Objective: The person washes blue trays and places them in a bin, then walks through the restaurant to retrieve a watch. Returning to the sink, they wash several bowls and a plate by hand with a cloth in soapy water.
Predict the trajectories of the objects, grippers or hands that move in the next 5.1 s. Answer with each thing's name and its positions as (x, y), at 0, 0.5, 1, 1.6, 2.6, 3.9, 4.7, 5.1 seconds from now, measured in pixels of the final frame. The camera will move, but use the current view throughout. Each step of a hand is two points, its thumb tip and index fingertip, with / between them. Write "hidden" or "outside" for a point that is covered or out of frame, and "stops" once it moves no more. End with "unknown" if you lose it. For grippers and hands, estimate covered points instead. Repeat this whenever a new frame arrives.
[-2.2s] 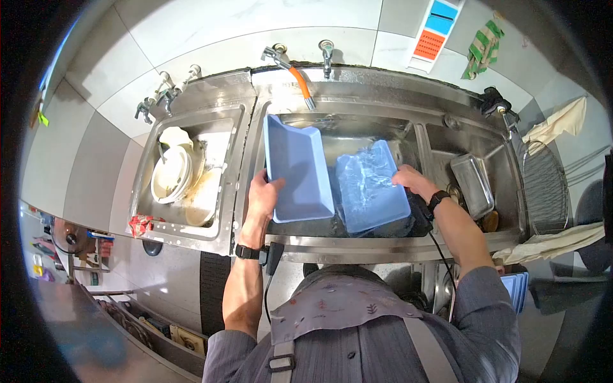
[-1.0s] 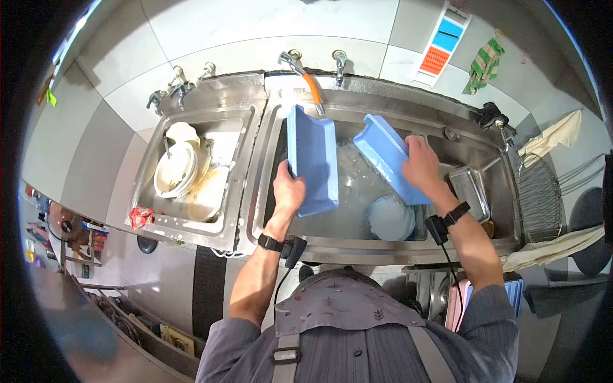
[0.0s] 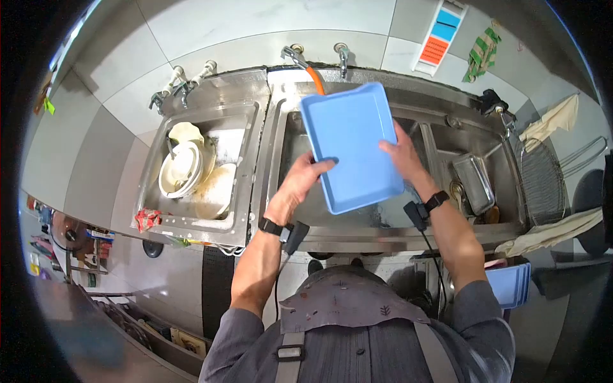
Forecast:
stack of blue plastic trays: (350, 149) (351, 150) (348, 131) (501, 191) (504, 289) (514, 304) hidden hidden
single blue plastic tray: (352, 147) (351, 160) (351, 133) (499, 195) (502, 290) (512, 305) hidden hidden
left hand: (333, 162)/(332, 156) (321, 146)/(315, 133) (323, 148)/(327, 136) (429, 171)/(435, 164) (487, 281)/(485, 282) (408, 217)/(397, 196) (179, 328)/(169, 326) (147, 331)/(145, 333)
right hand: (383, 145)/(383, 123) (362, 125)/(340, 113) (416, 142)/(422, 109) (509, 176)/(510, 154) (517, 300)/(523, 295) (423, 214)/(423, 190) (178, 314)/(163, 307) (149, 294)/(147, 285)

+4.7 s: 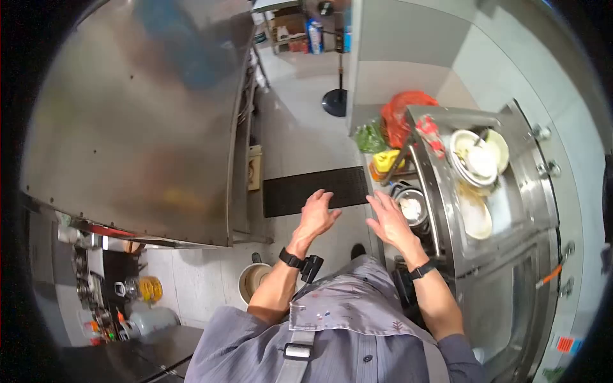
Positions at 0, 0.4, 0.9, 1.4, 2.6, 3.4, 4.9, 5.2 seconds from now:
left hand: (339, 213)/(331, 194) (291, 147)/(281, 140) (273, 93)/(266, 92) (267, 47)/(264, 49) (309, 20)/(309, 22) (347, 12)/(349, 13) outside outside
right hand: (372, 219)/(373, 196) (340, 143)/(345, 135) (341, 84)/(337, 96) (339, 57)/(333, 63) (314, 62)/(312, 67) (312, 46)/(311, 47) outside outside

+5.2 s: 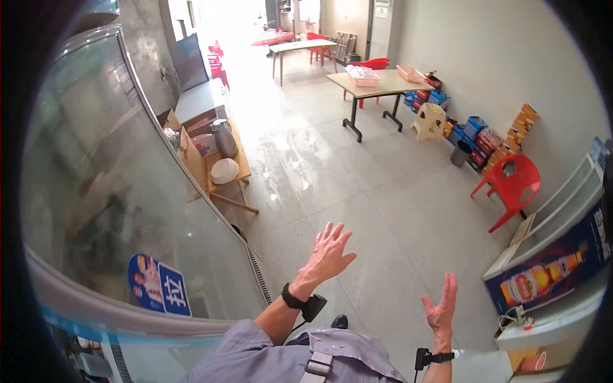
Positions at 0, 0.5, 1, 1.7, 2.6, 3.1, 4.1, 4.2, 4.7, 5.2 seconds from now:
left hand: (351, 257)/(345, 232) (344, 151)/(331, 134) (309, 122)/(300, 121) (299, 60)/(295, 62) (263, 54)/(261, 56) (260, 49)/(258, 51) (237, 45)/(236, 46) stops
right hand: (422, 299)/(446, 274) (420, 165)/(431, 155) (370, 100)/(369, 101) (332, 51)/(329, 55) (291, 40)/(290, 44) (282, 42)/(282, 45) (254, 38)/(254, 40) (255, 38)/(255, 41) (248, 37)/(247, 39) (247, 36)/(248, 38)

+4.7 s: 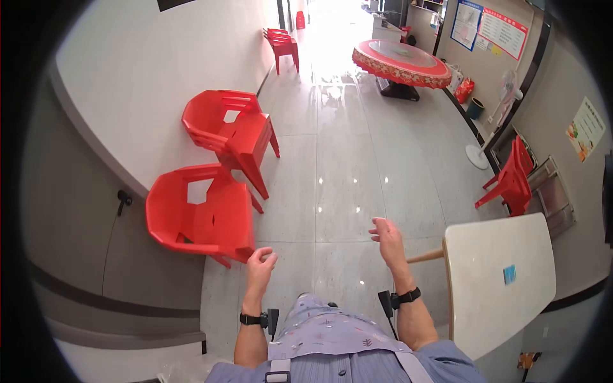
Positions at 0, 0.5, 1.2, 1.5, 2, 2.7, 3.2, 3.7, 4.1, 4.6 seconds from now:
left hand: (276, 255)/(273, 250) (297, 125)/(295, 127) (310, 65)/(308, 67) (300, 64)/(299, 67) (318, 34)/(318, 36) (315, 31)/(313, 31) (326, 20)/(325, 19) (329, 17)/(328, 19) (328, 18)/(327, 19) (332, 14)/(331, 15)
right hand: (384, 220)/(375, 221) (372, 110)/(370, 116) (344, 56)/(344, 59) (331, 56)/(332, 58) (338, 37)/(340, 39) (338, 28)/(338, 28) (340, 23)/(341, 22) (342, 20)/(343, 20) (342, 18)/(342, 19) (353, 13)/(354, 14)

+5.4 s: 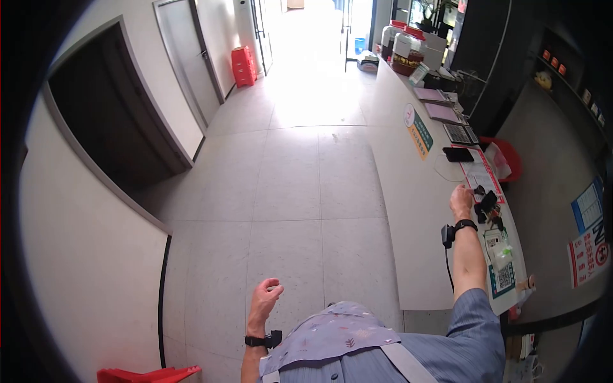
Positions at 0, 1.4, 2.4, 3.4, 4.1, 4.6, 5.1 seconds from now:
black wristwatch: (478, 191) (222, 353) outside hidden hidden hidden hidden
left hand: (282, 286)/(278, 281) (211, 368)/(209, 362) outside unknown
right hand: (460, 192)/(464, 188) (226, 372)/(221, 375) (184, 358)/(185, 357) outside unknown

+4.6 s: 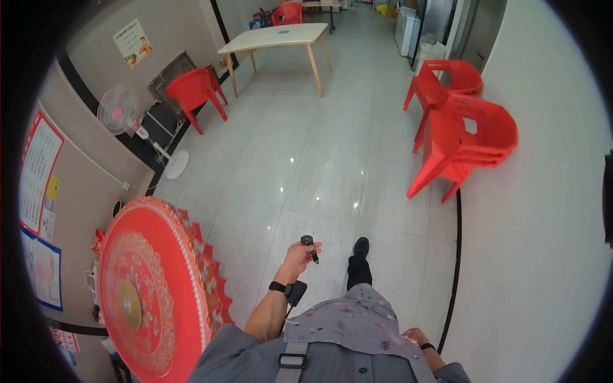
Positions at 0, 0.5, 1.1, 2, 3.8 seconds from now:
black wristwatch: (307, 241) (319, 133) (344, 58) (345, 30) (358, 3)
left hand: (313, 246)/(315, 241) (324, 135)/(324, 135) (345, 59)/(345, 60) (346, 30)/(346, 30) (358, 3)/(358, 4)
right hand: (403, 334)/(404, 337) (412, 145)/(413, 148) (404, 106)/(404, 108) (381, 42)/(382, 43) (384, 21)/(384, 21)

